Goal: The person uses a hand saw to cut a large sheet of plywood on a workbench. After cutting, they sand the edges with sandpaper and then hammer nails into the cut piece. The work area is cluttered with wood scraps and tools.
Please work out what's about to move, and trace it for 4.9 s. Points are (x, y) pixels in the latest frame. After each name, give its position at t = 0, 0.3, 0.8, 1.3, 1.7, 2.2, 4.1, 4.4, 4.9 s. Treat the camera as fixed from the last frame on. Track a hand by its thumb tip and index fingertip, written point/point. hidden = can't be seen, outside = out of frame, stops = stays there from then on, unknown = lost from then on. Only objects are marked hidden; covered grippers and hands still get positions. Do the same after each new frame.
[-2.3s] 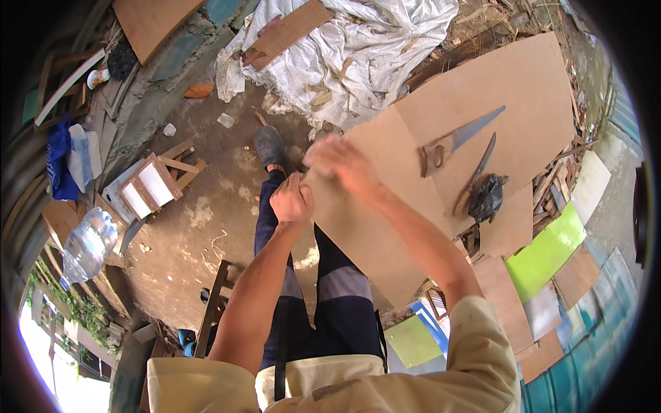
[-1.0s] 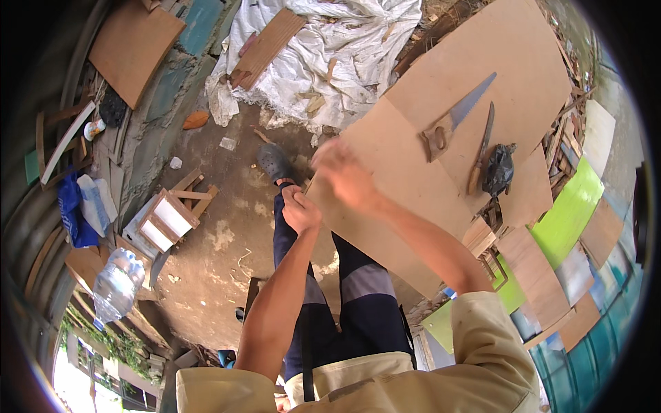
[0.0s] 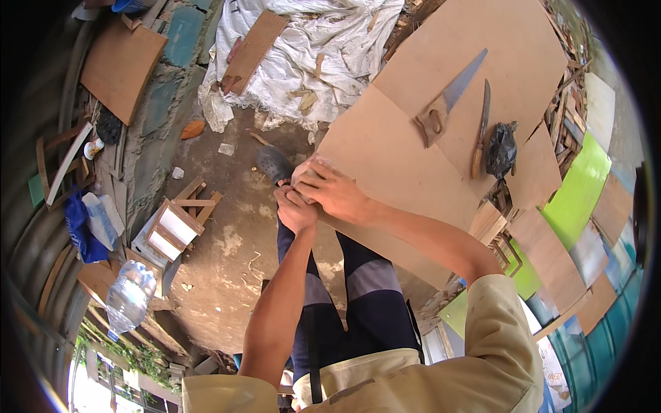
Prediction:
cut plywood panel: (398, 181) (393, 179) (391, 192) (387, 197) (389, 188) (398, 176) (381, 206) (389, 202) (391, 198)
pinkish sandpaper: (304, 171) (306, 163) (341, 119) (325, 128) (358, 100) (328, 133) (323, 194) (346, 210) (359, 217)
left hand: (290, 189)/(292, 187) (287, 190)/(287, 186) (288, 191)/(288, 188) (284, 190)/(285, 188) (288, 190)/(289, 189) (285, 192)/(296, 188) (278, 191)/(313, 180) (275, 187)/(309, 177) (272, 185)/(302, 177)
right hand: (322, 183)/(309, 175) (323, 177)/(305, 167) (338, 143)/(328, 130) (339, 137)/(327, 126) (355, 119)/(341, 110) (328, 157)/(313, 147) (327, 214)/(310, 196) (346, 231)/(332, 213) (352, 237)/(342, 220)

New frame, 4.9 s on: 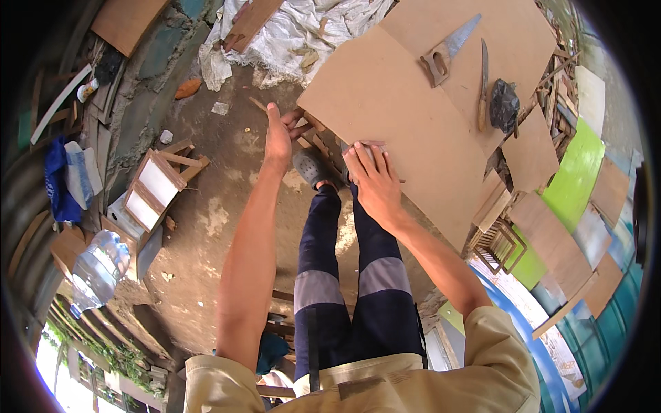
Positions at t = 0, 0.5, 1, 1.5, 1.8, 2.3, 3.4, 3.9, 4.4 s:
cut plywood panel: (401, 126) (396, 112) (431, 143) (422, 130) (416, 130) (422, 128) (423, 128) (392, 118) (398, 135)
pinkish sandpaper: (367, 148) (364, 147) (330, 103) (335, 116) (325, 113) (318, 105) (286, 41) (393, 151) (401, 179)
left hand: (270, 103)/(301, 111) (282, 109)/(300, 113) (379, 132)/(352, 134) (373, 126)/(371, 138) (372, 125)/(369, 134) (374, 126)/(372, 137) (373, 126)/(361, 133) (307, 103)/(283, 100) (296, 102)/(278, 94)
right hand: (358, 175)/(347, 148) (370, 173)/(352, 148) (355, 123)/(325, 114) (349, 120)/(332, 128) (343, 111)/(333, 126) (345, 115)/(329, 125) (303, 46)/(280, 54) (405, 166)/(394, 144) (400, 201)/(398, 177)

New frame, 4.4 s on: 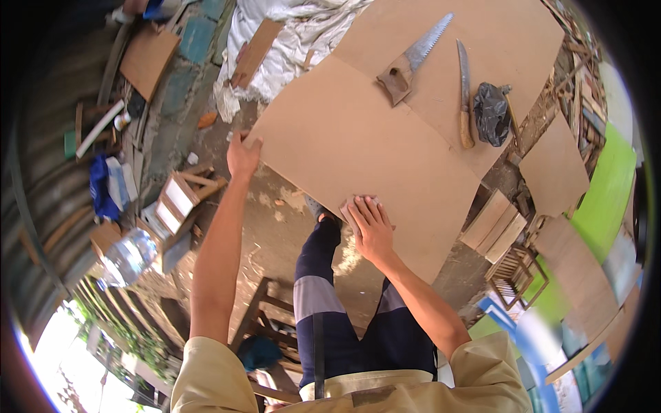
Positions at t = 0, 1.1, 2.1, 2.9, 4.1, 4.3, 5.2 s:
cut plywood panel: (367, 160) (381, 152) stops
pinkish sandpaper: (359, 204) (402, 255) (394, 257) (410, 270) (415, 269) (389, 257) (400, 259)
left hand: (261, 139)/(249, 133) (322, 200)/(360, 183) (404, 233)/(421, 223) (404, 232)/(421, 223) unknown
right hand: (360, 226)/(352, 203) (389, 239)/(402, 251) (404, 257)/(408, 259) (422, 271)/(423, 270) (428, 276)/(423, 259) (412, 269)/(407, 253) (414, 271)/(411, 257)

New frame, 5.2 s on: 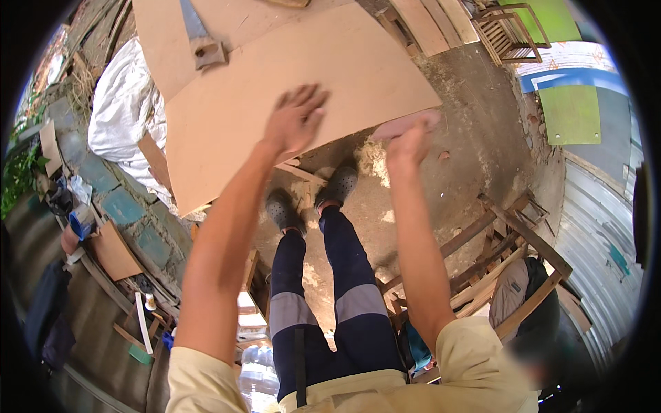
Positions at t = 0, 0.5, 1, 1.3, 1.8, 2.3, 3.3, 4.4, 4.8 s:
pinkish sandpaper: (398, 127) (349, 139) (307, 160) (289, 168) (334, 144) (356, 137) (345, 141) (217, 206) (210, 210)
left hand: (321, 112)/(327, 91) (245, 158)/(238, 133) (245, 156)/(238, 132) (244, 157)/(238, 133) (243, 157)/(237, 133) (241, 158)/(236, 134) (241, 159)/(235, 134) (195, 178)/(203, 182) (196, 176)/(203, 179)
right hand: (419, 118)/(406, 114) (370, 124)/(358, 122) (354, 132)/(362, 128) (315, 142)/(341, 135) (366, 125)/(356, 119) (393, 122)/(371, 116) (349, 129)/(377, 127) (255, 175)/(256, 163) (246, 180)/(245, 172)

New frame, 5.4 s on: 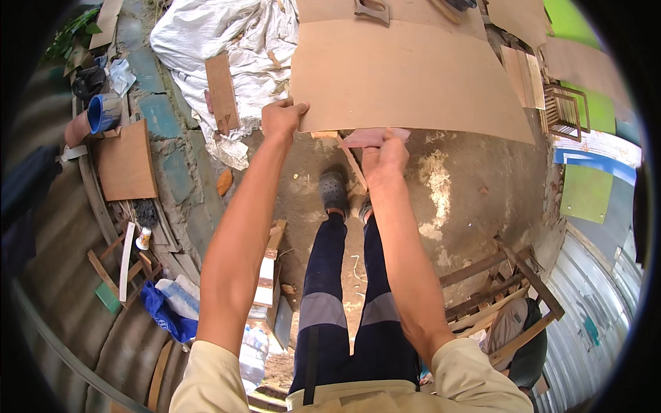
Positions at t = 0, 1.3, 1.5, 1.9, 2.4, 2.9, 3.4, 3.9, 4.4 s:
pinkish sandpaper: (370, 137) (408, 138) (419, 102) (425, 54) (419, 26) stops
wooden-handled claw hammer: hidden hidden outside outside outside outside (489, 21) (416, 68) (329, 78)
left hand: (304, 100)/(298, 101) (315, 110)/(300, 92) (371, 109)/(352, 83) (385, 86)/(360, 61) (388, 42)/(383, 19) (407, 11)/(400, 9) (397, 16)/(394, 12) (350, 68)/(342, 60) (305, 123)/(307, 124)
right hand: (379, 131)/(374, 124) (415, 132)/(420, 122) (425, 102)/(433, 97) (429, 57)/(436, 51) (474, 9)/(478, 4) (465, 8)/(467, 1) (478, 40)/(484, 44) (396, 105)/(404, 105) (331, 121)/(346, 109)

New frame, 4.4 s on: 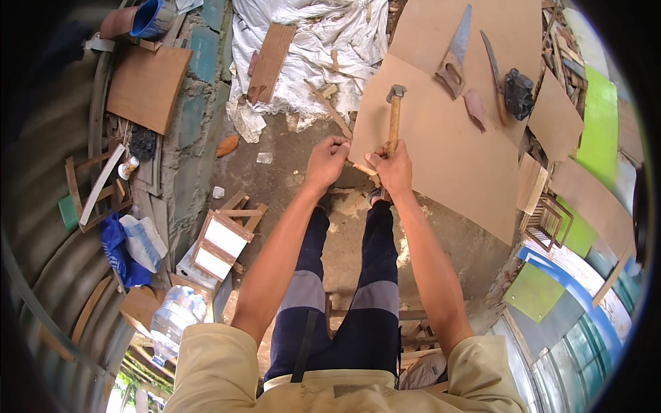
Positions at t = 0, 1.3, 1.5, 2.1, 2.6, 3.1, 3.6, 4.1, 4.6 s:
wooden-handled claw hammer: (395, 126) (397, 130) (402, 138) (390, 164) (392, 170) (384, 167) (391, 161) (396, 172) (397, 166)
left hand: (346, 145)/(344, 144) (354, 146)/(353, 143) (355, 144)/(353, 139) stops
right hand: (368, 154)/(384, 151) (373, 144)/(379, 151) (383, 152)/(388, 162) (379, 184)/(386, 192) (379, 189)/(386, 197) (374, 187)/(382, 192) (378, 185)/(386, 194) stops

